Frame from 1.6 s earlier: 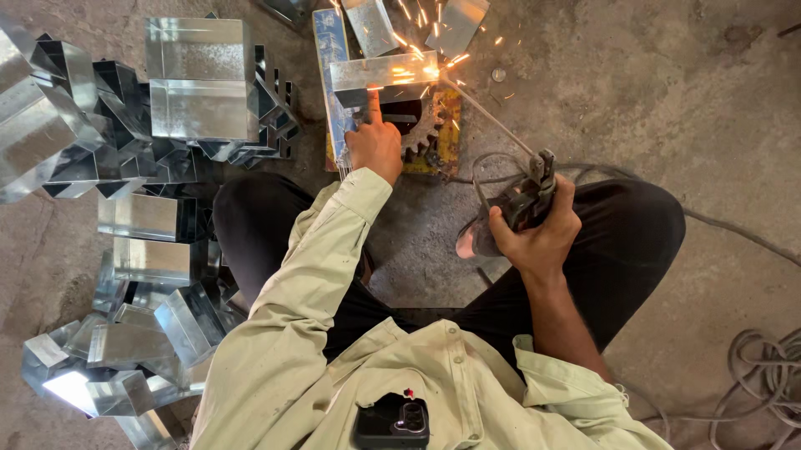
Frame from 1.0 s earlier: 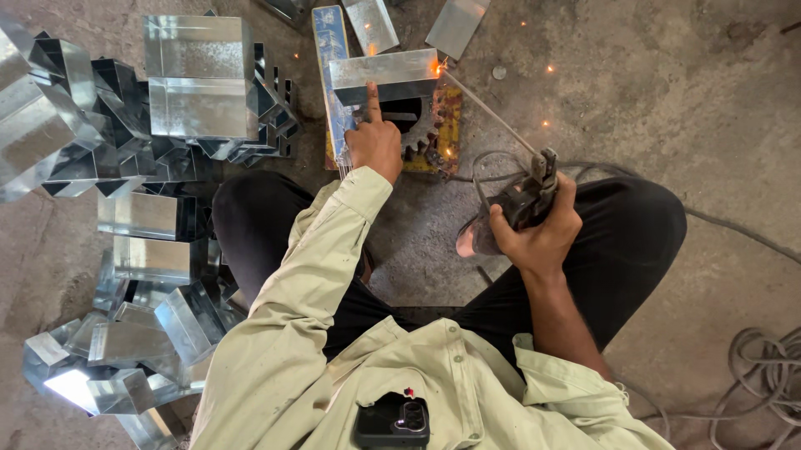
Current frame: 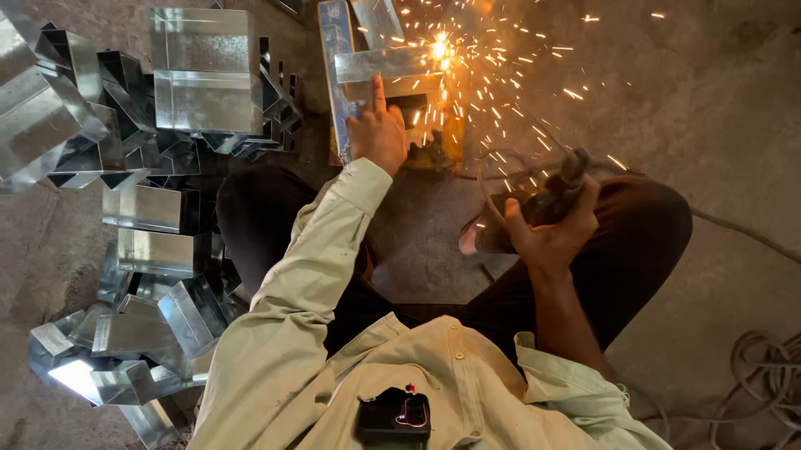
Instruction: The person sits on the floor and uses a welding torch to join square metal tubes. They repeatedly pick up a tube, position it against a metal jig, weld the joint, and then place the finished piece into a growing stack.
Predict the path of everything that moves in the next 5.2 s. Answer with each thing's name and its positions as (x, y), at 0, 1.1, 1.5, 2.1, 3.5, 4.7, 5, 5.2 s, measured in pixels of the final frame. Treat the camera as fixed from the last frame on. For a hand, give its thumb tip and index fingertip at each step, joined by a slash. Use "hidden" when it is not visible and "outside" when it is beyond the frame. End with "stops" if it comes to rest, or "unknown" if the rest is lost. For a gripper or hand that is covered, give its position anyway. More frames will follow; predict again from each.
welding electrode holder with rod: (558, 194) (566, 199) (548, 199) (547, 198) (566, 188) (575, 189) (572, 188) (566, 192)
shiny rectangular sheet-metal box: (388, 71) (405, 84) (395, 68) (401, 73) (403, 65) (408, 122) (400, 69) (398, 72)
left hand: (396, 130)/(389, 119) (394, 91)/(417, 71) (396, 84)/(392, 48) (389, 83)/(397, 43) (388, 69)/(400, 26) (382, 93)/(387, 97) (401, 77)/(406, 75) (396, 89)/(401, 86)
right hand: (512, 201)/(561, 178) (521, 203)/(570, 184) (510, 201)/(556, 180) (508, 202)/(554, 181) (524, 195)/(564, 184) (530, 193)/(575, 180) (527, 192)/(574, 180) (523, 196)/(568, 183)

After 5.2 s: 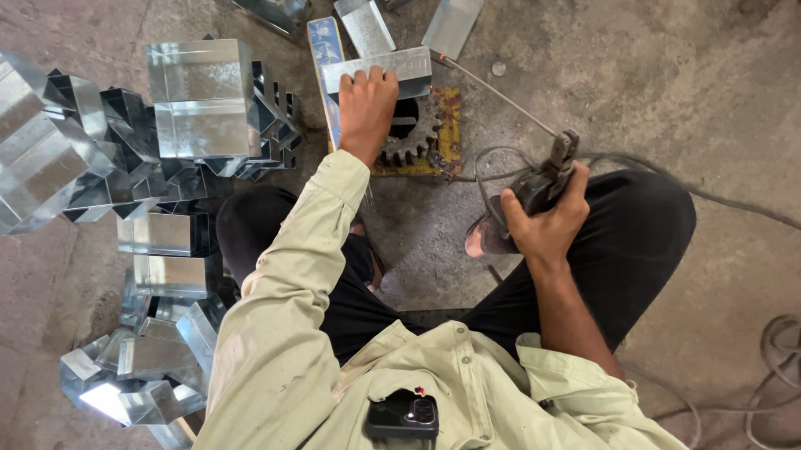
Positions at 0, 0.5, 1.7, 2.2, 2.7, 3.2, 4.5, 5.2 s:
welding electrode holder with rod: (551, 179) (536, 185) (536, 178) (560, 178) (555, 175) (552, 176) (541, 179) (546, 179)
left hand: (378, 91)/(383, 87) (381, 119)/(377, 78) (386, 117)/(382, 79) (389, 114)/(384, 82) (392, 80)/(372, 50) (382, 80)/(396, 47) (391, 91)/(388, 59) (390, 77)/(386, 62)
right hand: (509, 186)/(553, 169) (497, 193)/(541, 168) (496, 191)/(534, 175) (514, 185)/(558, 162) (510, 186)/(555, 166) (509, 189)/(552, 167) (501, 190)/(542, 172) (503, 188)/(544, 173)

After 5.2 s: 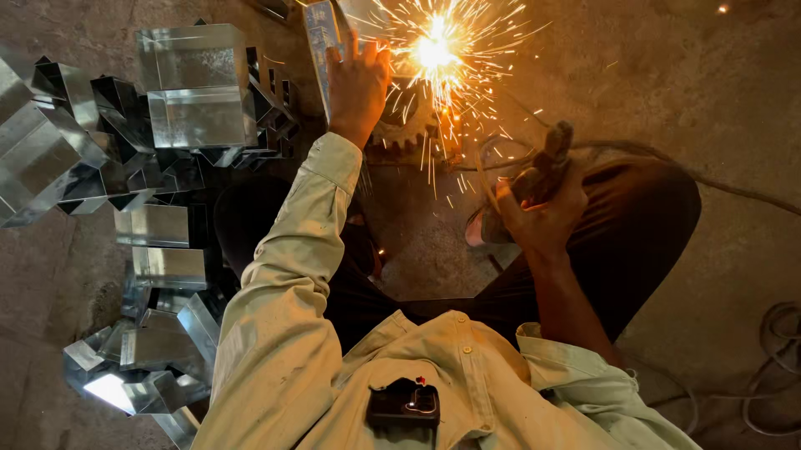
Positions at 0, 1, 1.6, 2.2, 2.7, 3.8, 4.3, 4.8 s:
welding electrode holder with rod: (546, 170) (562, 164) (547, 172) (524, 152) (529, 155) (542, 161) (534, 164) (529, 170)
shiny rectangular sheet-metal box: (388, 65) (380, 85) hidden hidden hidden hidden hidden hidden
shiny rectangular sheet-metal box: hidden hidden hidden hidden hidden (309, 71) (370, 78) (368, 72)
left hand: (385, 65)/(381, 50) (359, 88)/(365, 70) (173, 69)/(85, 34) (256, 257)/(217, 260) (277, 263)/(252, 282) (319, 88)/(328, 50) (366, 99)/(360, 62) (298, 11)/outside
right hand: (502, 179)/(544, 163) (510, 173)/(558, 151) (504, 185)/(548, 164) (488, 169)/(527, 139) (493, 168)/(530, 141) (497, 173)/(543, 144) (490, 178)/(544, 133) (491, 184)/(539, 138)

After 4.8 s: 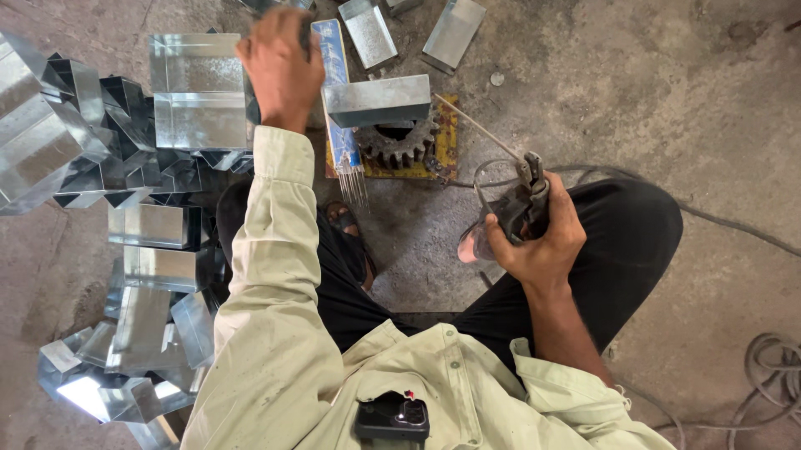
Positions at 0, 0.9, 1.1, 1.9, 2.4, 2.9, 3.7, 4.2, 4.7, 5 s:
welding electrode holder with rod: (531, 201) (538, 198) (534, 197) (534, 194) (558, 192) (561, 192) (546, 193) stops
shiny rectangular sheet-metal box: (378, 100) (378, 100) (378, 100) (378, 100) (378, 100) (387, 103) (393, 86) (394, 90) stops
left hand: (317, 37)/(306, 16) (292, 25)/(281, 5) (292, 23)/(281, 8) (291, 24)/(283, 21) (384, 96)/(367, 45) (379, 94)/(392, 58) (385, 99)/(390, 62) (369, 78)/(375, 45) (367, 78)/(372, 48) (357, 62)/(363, 29)
right hand: (494, 212)/(541, 172) (499, 211)/(547, 169) (498, 210)/(545, 168) (495, 211)/(539, 168) (511, 202)/(566, 161) (514, 204)/(567, 163) (505, 204)/(557, 163) (507, 208)/(556, 168) (503, 209)/(544, 173) (510, 208)/(558, 168)

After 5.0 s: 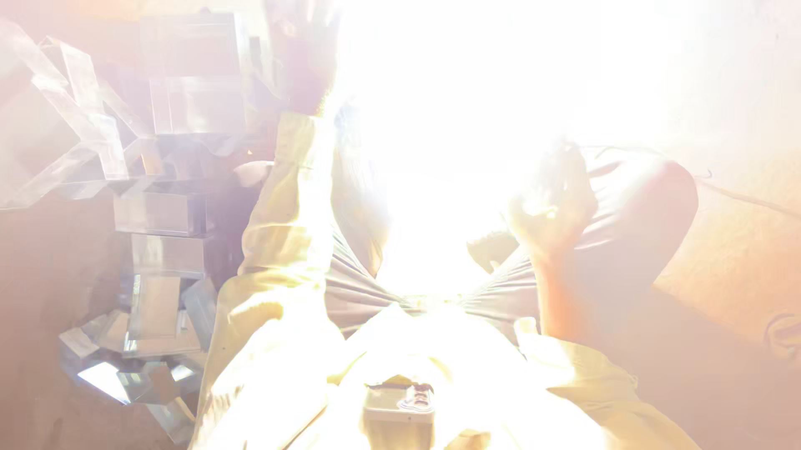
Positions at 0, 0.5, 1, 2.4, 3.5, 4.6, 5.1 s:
welding electrode holder with rod: (546, 167) (563, 166) (560, 161) (545, 172) (544, 169) (552, 167) (550, 165)
left hand: (345, 36)/outside (379, 79)/(390, 45) (379, 70)/(350, 16) (362, 62)/(347, 55) (332, 31)/(321, 31) (339, 50)/(332, 4) (398, 63)/(357, 23)

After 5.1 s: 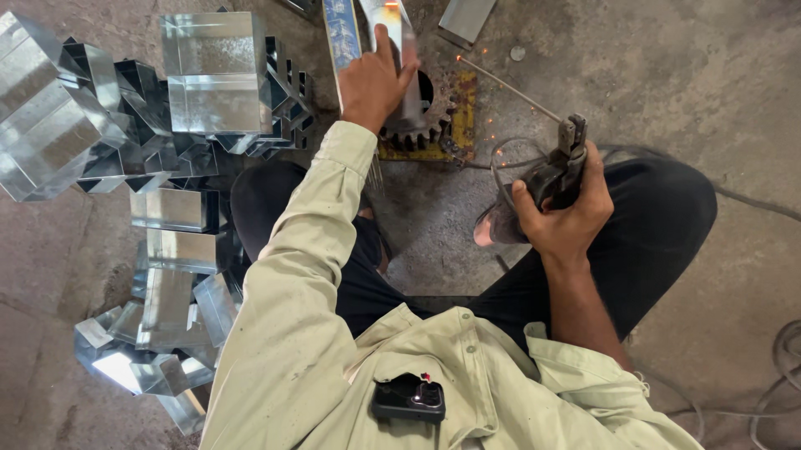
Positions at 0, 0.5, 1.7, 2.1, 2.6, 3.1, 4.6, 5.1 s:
left hand: (414, 64)/(375, 23) (395, 92)/(404, 75) (401, 85)/(410, 41) (387, 43)/(386, 5) (368, 22)/(363, 2) (372, 23)/(369, 4) (379, 36)/(377, 8) (381, 33)/(379, 11)
right hand: (519, 180)/(575, 141) (523, 182)/(582, 140) (513, 178)/(566, 137) (514, 176)/(567, 134) (514, 170)/(570, 128) (515, 171)/(559, 135) (515, 171)/(570, 129) (513, 173)/(567, 131)

